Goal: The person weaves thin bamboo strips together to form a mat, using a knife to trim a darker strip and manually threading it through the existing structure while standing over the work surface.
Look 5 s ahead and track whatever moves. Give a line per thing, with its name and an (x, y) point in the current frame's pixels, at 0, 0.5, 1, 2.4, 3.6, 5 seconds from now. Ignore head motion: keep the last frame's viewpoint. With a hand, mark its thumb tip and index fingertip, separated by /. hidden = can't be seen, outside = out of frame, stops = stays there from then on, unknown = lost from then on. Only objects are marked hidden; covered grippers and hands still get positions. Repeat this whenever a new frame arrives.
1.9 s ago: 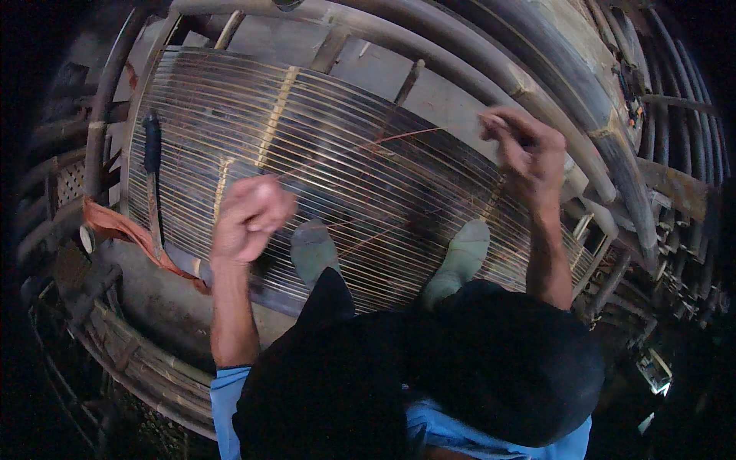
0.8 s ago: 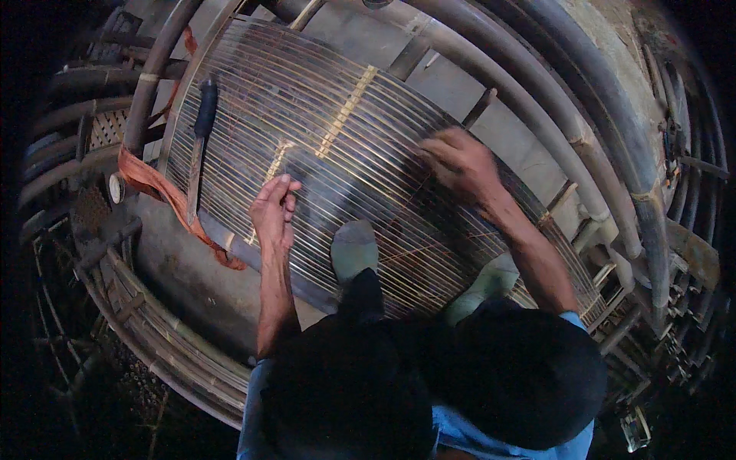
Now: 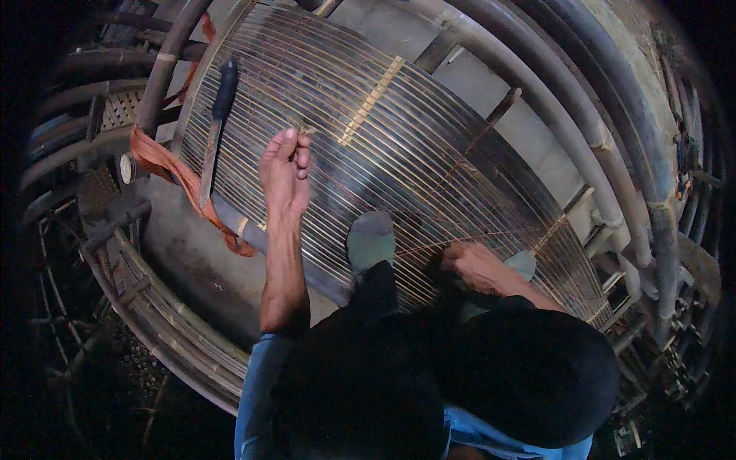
thin orange string: (420, 246) (412, 191) (393, 210) (434, 199) (426, 167) (454, 159)
left hand: (291, 132)/(296, 136) (402, 191)/(402, 190) (377, 187)/(384, 183) (368, 181)/(373, 180) (411, 159)/(417, 155) (453, 142)/(455, 144)
right hand: (452, 277)/(443, 267) (421, 178)/(413, 174) (403, 207)/(414, 203) (484, 159)/(478, 147) (436, 166)/(439, 164) (466, 154)/(463, 143)

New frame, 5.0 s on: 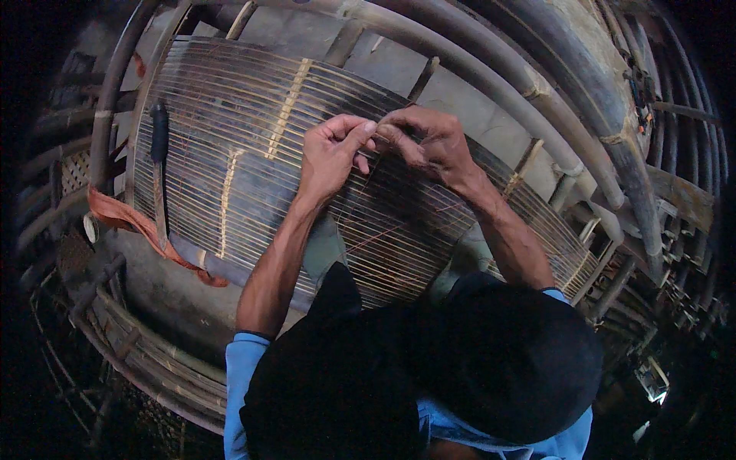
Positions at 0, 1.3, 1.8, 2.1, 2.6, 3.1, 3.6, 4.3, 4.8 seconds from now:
thin orange string: (377, 144) (383, 132) (373, 134) (378, 142) (399, 182) (407, 143) (402, 112) (410, 124) (396, 126)
left hand: (372, 126)/(377, 129) (379, 122)/(371, 101) (369, 116)/(363, 107) (371, 140)/(378, 160) (394, 215)/(386, 237) (409, 129)/(396, 95) (396, 113)/(397, 110) (403, 120)/(397, 100) (390, 115)/(377, 101)
right hand: (388, 135)/(383, 125) (390, 121)/(392, 115) (383, 132)/(378, 118) (389, 134)/(387, 124) (404, 167)/(404, 160) (394, 156)/(401, 146) (421, 109)/(431, 106) (416, 120)/(416, 115) (409, 128)/(407, 110)

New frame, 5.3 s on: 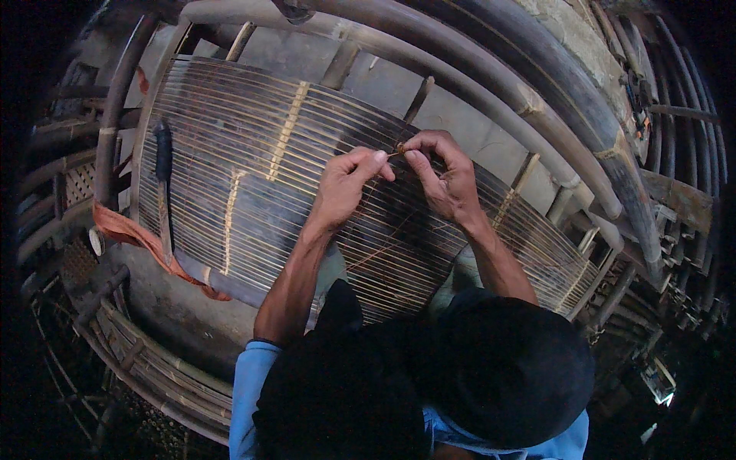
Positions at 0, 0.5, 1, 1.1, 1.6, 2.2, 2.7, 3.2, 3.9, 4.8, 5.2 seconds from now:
thin orange string: (394, 153) (392, 181) (264, 275) (262, 287) (359, 207) (363, 183) (370, 174) (368, 175) (322, 202) (354, 203) (419, 232)
black-handled knife: (162, 186) (162, 186) (162, 186) (162, 186) (161, 188) (151, 170) stops
orange twine bundle: (144, 238) (144, 238) (144, 238) (144, 238) (144, 238) (123, 234) (136, 230) (137, 228) (114, 243) (119, 249) (119, 249)
left hand: (383, 156)/(389, 173) (386, 199)/(397, 223) (182, 339)/(200, 357) (182, 354)/(198, 371) (174, 212)/(158, 206) (143, 179)/(133, 173) (152, 234)/(147, 238) (148, 242)/(146, 244) (136, 233)/(135, 233) (251, 267)/(257, 266) (356, 245)/(359, 242)
right hand: (411, 155)/(409, 146) (405, 180)/(401, 173) (383, 175)/(381, 152) (385, 168)/(379, 149) (407, 159)/(387, 133) (406, 168)/(395, 146) (422, 169)/(414, 148) (415, 174)/(406, 154) (399, 172)/(389, 158) (539, 124)/(534, 113) (532, 193)/(535, 167)

